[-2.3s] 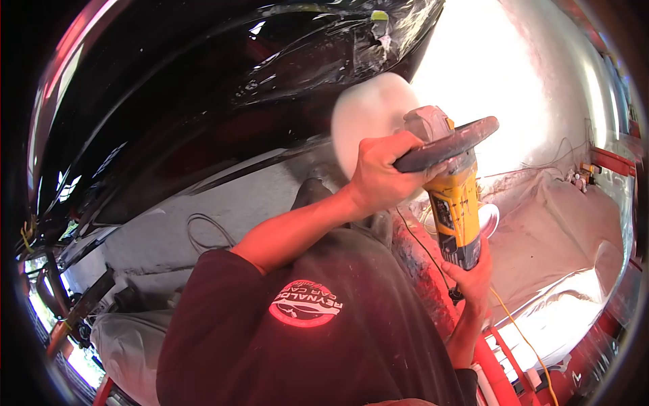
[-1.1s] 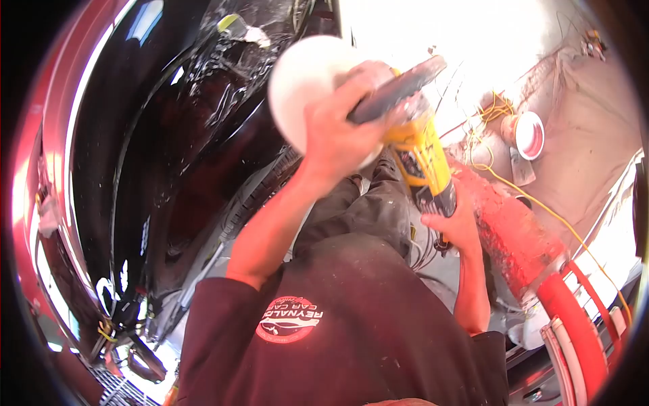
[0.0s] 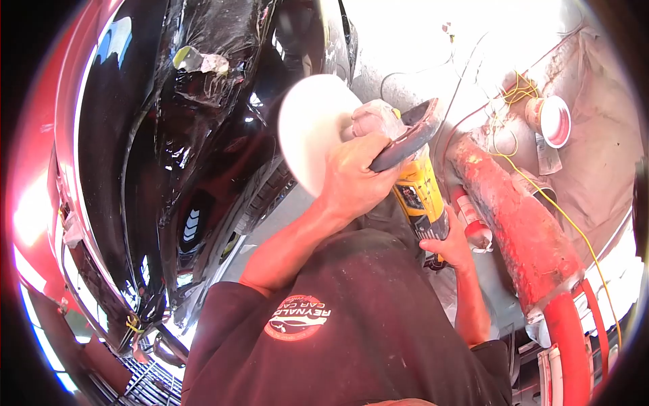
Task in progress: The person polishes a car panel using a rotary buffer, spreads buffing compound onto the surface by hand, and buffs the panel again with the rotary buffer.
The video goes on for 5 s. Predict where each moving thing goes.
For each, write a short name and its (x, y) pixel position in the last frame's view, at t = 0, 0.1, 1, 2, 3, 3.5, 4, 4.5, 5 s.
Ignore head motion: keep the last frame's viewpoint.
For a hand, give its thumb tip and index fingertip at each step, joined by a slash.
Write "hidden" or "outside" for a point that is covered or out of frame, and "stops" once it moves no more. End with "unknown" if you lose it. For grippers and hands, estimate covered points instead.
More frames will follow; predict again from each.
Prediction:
yellow rotary buffer with white pad: (398, 152) (402, 140) (415, 109) (402, 49) (355, 179) (334, 214) (336, 210) (358, 184) (370, 169)
left hand: (405, 160)/(391, 148) (414, 143)/(398, 141) (425, 91)/(416, 79) (384, 23)/(368, 20) (345, 203)/(323, 197) (322, 243)/(314, 245) (333, 231)/(328, 231) (371, 185)/(367, 181) (384, 160)/(380, 155)
right hand: (421, 244)/(431, 205) (423, 234)/(433, 195) (432, 202)/(432, 174) (447, 156)/(458, 111) (368, 260)/(391, 221) (350, 271)/(368, 235) (346, 264)/(358, 231) (354, 241)/(360, 217) (362, 226)/(364, 208)

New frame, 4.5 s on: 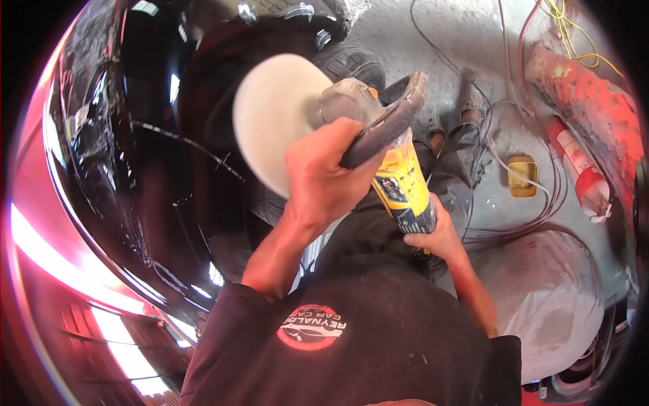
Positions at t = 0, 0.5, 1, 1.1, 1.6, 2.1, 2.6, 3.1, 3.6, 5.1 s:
yellow rotary buffer with white pad: (377, 144) (396, 112) (412, 81) (413, 80) (424, 61) (420, 33) (417, 34) outside outside outside
left hand: (380, 142)/(364, 136) (405, 87)/(393, 80) (424, 55)/(413, 54) (424, 53)/(414, 51) (429, 33)/(418, 30) (426, 1)/(413, 3) (422, 3)/(410, 1) outside outside outside
right hand: (405, 239)/(414, 194) (415, 212)/(419, 178) (429, 180)/(424, 160) (431, 173)/(426, 155) (458, 146)/(449, 133) (464, 127)/(453, 107) (471, 132)/(464, 111) (475, 97)/(463, 66) (481, 102)/(470, 70) (492, 100)/(476, 62)

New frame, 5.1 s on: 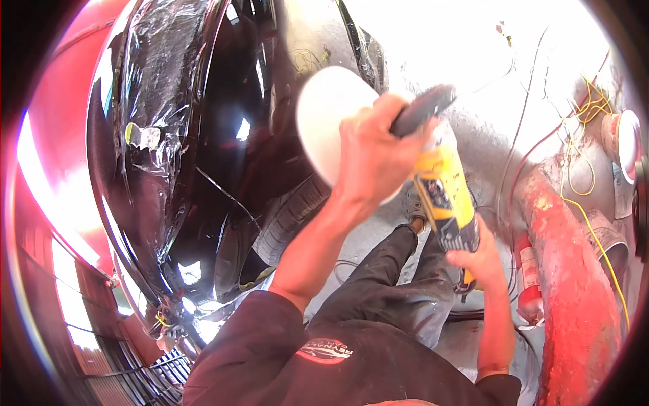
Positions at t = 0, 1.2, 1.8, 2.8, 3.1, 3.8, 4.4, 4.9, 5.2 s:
yellow rotary buffer with white pad: (420, 147) (409, 193) (392, 192) (361, 196) (351, 253) (371, 126) (353, 259) (311, 283) (272, 251)
left hand: (428, 122)/(407, 126) (411, 189)/(402, 169) (394, 208)/(360, 212) (332, 223)/(300, 194) (314, 294)/(290, 283) (381, 38)/(364, 25) (345, 282)/(333, 275) (261, 314)/(236, 308) (211, 283)/(191, 272)
right hand: (449, 255)/(457, 217) (419, 292)/(438, 254) (419, 303)/(441, 258) (401, 308)/(435, 253) (381, 339)/(413, 293) (421, 234)/(437, 189) (362, 332)/(381, 299) (354, 363)/(396, 325) (365, 365)/(419, 320)

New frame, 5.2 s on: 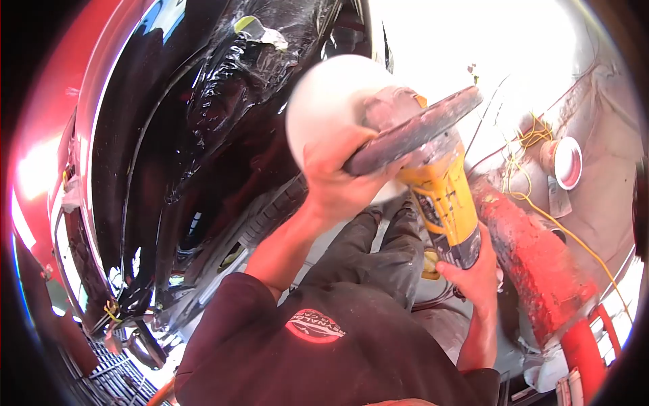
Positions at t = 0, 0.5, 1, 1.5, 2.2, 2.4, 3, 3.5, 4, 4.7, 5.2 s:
yellow rotary buffer with white pad: (418, 150) (417, 178) (417, 104) (399, 151) (303, 264) (323, 242) (354, 203) (414, 96) (417, 54) (449, 42) (440, 89)
left hand: (401, 154)/(380, 144) (386, 205)/(368, 195) (410, 101)/(379, 97) (372, 182)/(349, 174) (265, 303)/(251, 305) (290, 275)/(273, 268) (318, 224)/(297, 202) (382, 92)/(361, 97) (388, 46)/(365, 55) (452, 39)/(429, 54) (467, 121)/(439, 139)
right hand: (439, 264)/(470, 217) (442, 283)/(470, 234) (470, 227)/(488, 179) (461, 255)/(486, 203) (348, 321)/(372, 277) (354, 312)/(384, 277) (419, 300)/(450, 257) (517, 219)/(525, 154) (557, 180)/(549, 109) (567, 108)/(540, 60) (570, 119)/(524, 60)

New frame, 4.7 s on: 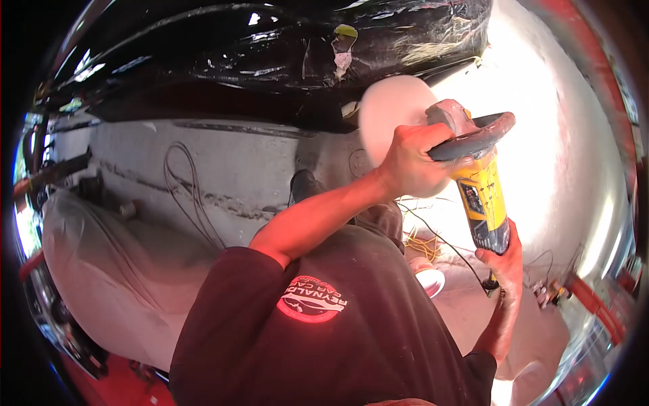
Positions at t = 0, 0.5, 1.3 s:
yellow rotary buffer with white pad: (464, 154) (430, 169) (418, 180)
left hand: (469, 163)/(450, 152) (427, 203)/(406, 195) (410, 221)/(391, 211)
right hand: (480, 252)/(496, 218) (475, 259)/(486, 207) (466, 261)/(480, 207)

